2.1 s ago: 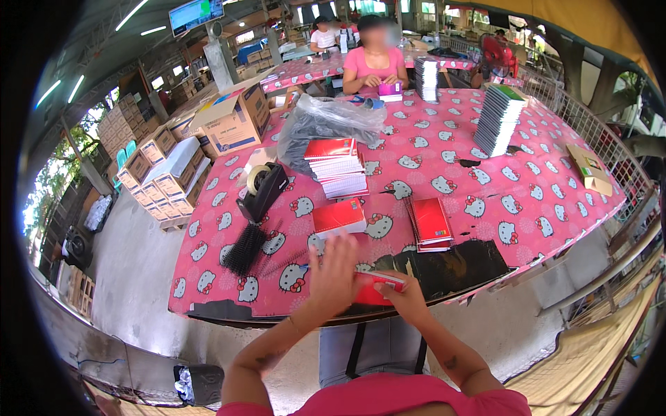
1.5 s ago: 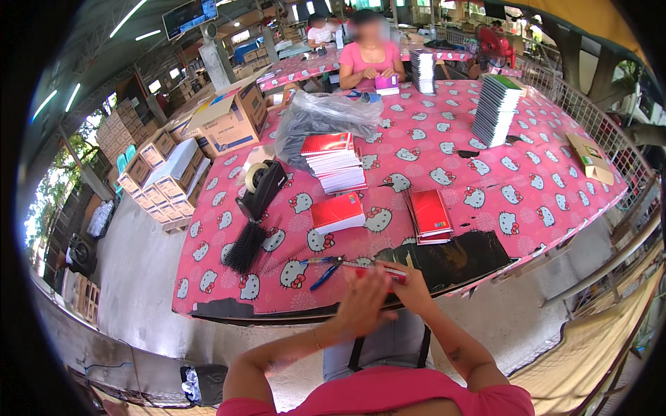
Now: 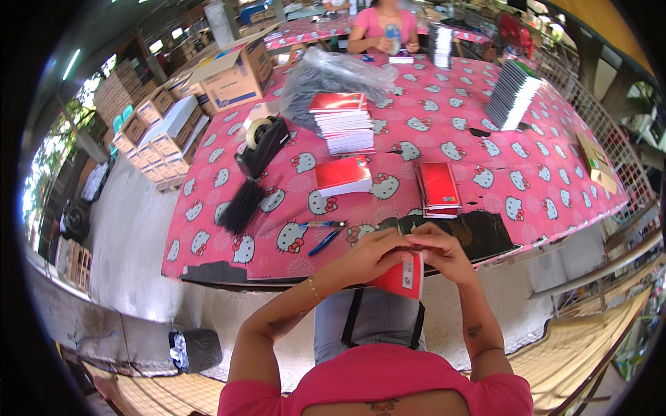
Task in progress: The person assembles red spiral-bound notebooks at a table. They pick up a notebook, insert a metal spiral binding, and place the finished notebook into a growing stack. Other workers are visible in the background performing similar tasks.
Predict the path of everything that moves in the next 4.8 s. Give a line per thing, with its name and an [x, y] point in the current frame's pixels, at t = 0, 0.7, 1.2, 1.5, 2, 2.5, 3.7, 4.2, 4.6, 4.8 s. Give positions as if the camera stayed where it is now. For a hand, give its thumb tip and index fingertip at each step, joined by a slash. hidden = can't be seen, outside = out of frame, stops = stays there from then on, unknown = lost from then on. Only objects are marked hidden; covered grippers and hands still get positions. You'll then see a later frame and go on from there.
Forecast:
red notebook: [401, 275] [391, 240] [395, 242] [446, 179] [440, 180] stops
red notebook: [342, 172] [342, 172] [342, 172] [342, 172] [399, 241] [388, 248] [378, 246] [377, 253] [375, 253] [381, 250]
blue-handled pliers: [328, 232] [373, 257] [375, 246] [344, 240] [336, 233] stops
black spiral coil: [281, 222] [281, 222] [281, 222] [291, 223] [308, 225] [326, 227] [356, 234] [362, 239] [358, 240] [367, 233]
left hand: [406, 256]/[404, 245] [361, 248]/[375, 253] [370, 252]/[370, 239] [351, 216]/[349, 200] [372, 237]/[380, 224] [329, 231]/[329, 223] [366, 253]/[361, 228] [361, 246]/[361, 237] [361, 249]/[361, 229] [374, 269]/[362, 235]
right hand: [418, 255]/[409, 240] [393, 237]/[395, 229] [401, 234]/[399, 223] [455, 170]/[460, 163] [405, 240]/[412, 219] [397, 251]/[402, 235] [392, 248]/[390, 237] [390, 252]/[390, 244] [388, 254]/[386, 245] [390, 248]/[389, 242]

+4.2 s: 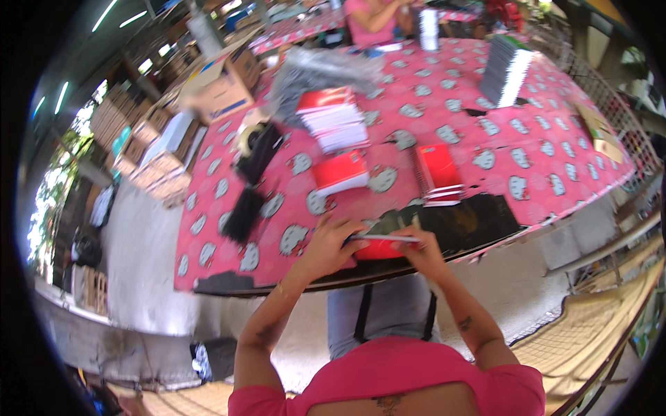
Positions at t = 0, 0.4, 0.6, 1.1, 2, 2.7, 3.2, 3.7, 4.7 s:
red notebook: [380, 248] [377, 248] [383, 244] [380, 244] [374, 220] [398, 234] [395, 238] [385, 235] [377, 229]
blue-handled pliers: [336, 232] [336, 232] [336, 232] [336, 232] [336, 232] [336, 232] [336, 232] [336, 232] [357, 243]
black spiral coil: [359, 237] [357, 239] [366, 231] [371, 227] [368, 210] [404, 230] [394, 234] [392, 229] hidden
left hand: [363, 243]/[362, 234] [363, 245]/[361, 225] [380, 264]/[364, 231] [380, 246]/[359, 211] [374, 223]/[357, 190] [408, 258]/[395, 219] [414, 268]/[402, 228] [389, 250]/[388, 228] [352, 244]/[369, 243]
right hand: [394, 245]/[393, 237] [391, 247]/[389, 239] [393, 241]/[392, 235] [383, 244]/[384, 235] [381, 225]/[381, 215] [399, 245]/[392, 232] [397, 247]/[390, 234] [391, 251]/[391, 226] [385, 227]/[383, 218]

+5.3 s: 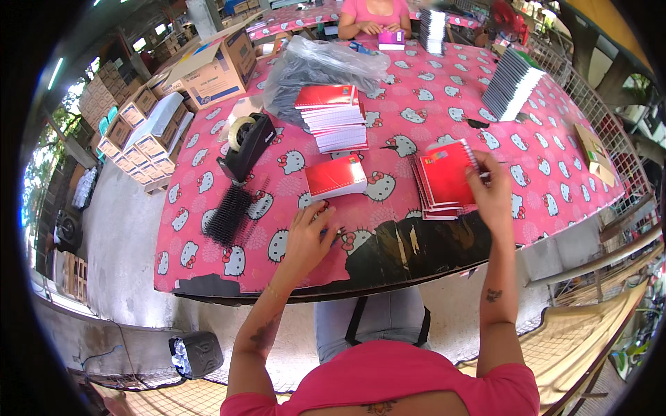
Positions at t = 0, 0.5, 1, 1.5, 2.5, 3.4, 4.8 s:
red notebook: [450, 173] [436, 179] stops
red notebook: [335, 174] [358, 194] [386, 237] [380, 241] [380, 249] [382, 252] [387, 262]
blue-handled pliers: [337, 230] [325, 235] [309, 242] stops
black spiral coil: [471, 161] [444, 171] [420, 180] stops
black spiral coil: hidden hidden [260, 195] [336, 235] [344, 240] [358, 244] [368, 255]
left hand: [333, 226]/[331, 209] [351, 212]/[353, 194] [268, 209]/[267, 204] [341, 238]/[339, 231] [347, 247]/[344, 239] [374, 273]/[353, 238] [367, 266]/[366, 251]
right hand: [463, 173]/[467, 159] [414, 208]/[414, 181] [394, 236]/[395, 227] [389, 246]/[383, 234] [390, 254]/[384, 243] [390, 256]/[384, 244] [396, 266]/[389, 253]

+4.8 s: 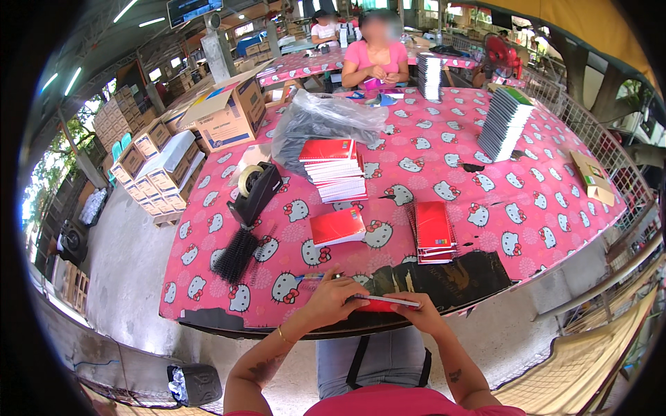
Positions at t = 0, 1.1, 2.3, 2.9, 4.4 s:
red notebook: [384, 304] [386, 299] [382, 290] [378, 288] [437, 219]
blue-handled pliers: [311, 279] [311, 279] [311, 279] [326, 284] [338, 281]
black spiral coil: [366, 297] [385, 290] [385, 283] hidden [455, 214]
left hand: [365, 307]/[365, 294] [397, 335]/[391, 298] [405, 324]/[393, 294] [328, 290]/[329, 272] [344, 279]/[345, 264]
right hand: [393, 308]/[387, 296] [394, 304]/[388, 290] [388, 306]/[388, 280] [384, 285]/[382, 276] [444, 210]/[450, 206]

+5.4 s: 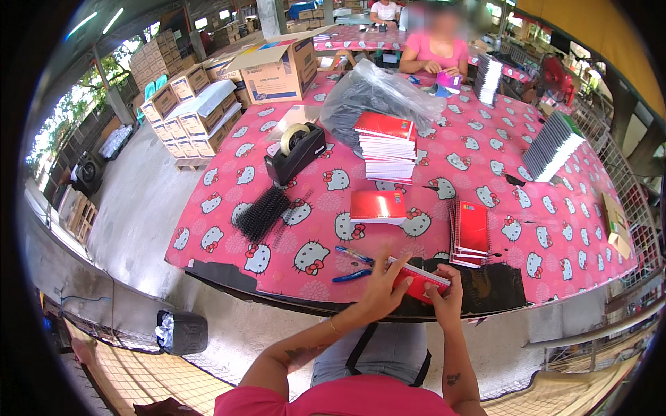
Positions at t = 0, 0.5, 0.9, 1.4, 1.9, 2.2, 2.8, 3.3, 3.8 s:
black spiral coil: hidden [300, 191] [322, 209] [323, 212] [324, 234] [319, 216] [378, 270] [381, 269] [390, 278]
left hand: [414, 286]/[417, 261] [318, 200]/[313, 192] [328, 212]/[327, 201] [320, 213]/[333, 206] [325, 268]/[333, 257] [319, 236]/[318, 224] [384, 278]/[384, 267] [387, 276]/[387, 263] [392, 285]/[394, 276]
right hand: [425, 285]/[439, 268] [424, 288]/[430, 282] [423, 291]/[423, 282] [423, 291]/[423, 282] [434, 291]/[435, 282] [427, 290]/[427, 280] [423, 291]/[422, 282] [422, 293]/[422, 284] [423, 297]/[421, 289]

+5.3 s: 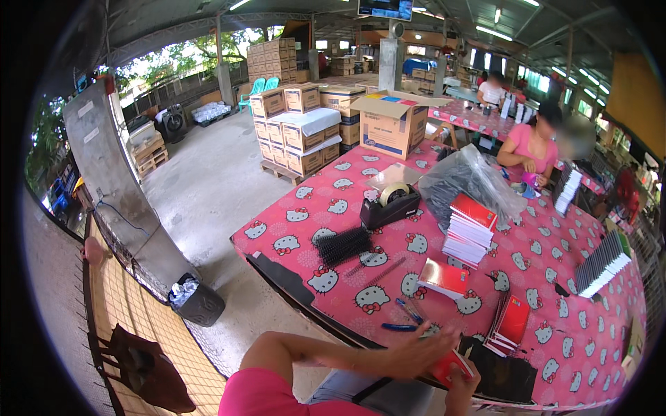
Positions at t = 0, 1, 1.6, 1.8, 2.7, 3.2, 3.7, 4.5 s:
red notebook: [452, 367] [453, 360] [447, 368] [454, 363] [438, 359] [436, 359] [435, 359] [442, 360]
left hand: [440, 365]/[457, 336] [436, 370]/[450, 341] [446, 369]/[460, 339] [448, 356]/[452, 342] [435, 359]/[444, 349] [430, 356]/[439, 348] [429, 355]/[438, 348] [432, 382]/[448, 351]
right hand: [454, 364]/[457, 357] [454, 360]/[457, 353] [454, 361]/[455, 353] [453, 363]/[456, 356] [441, 362]/[449, 352] [441, 362]/[447, 354] stops

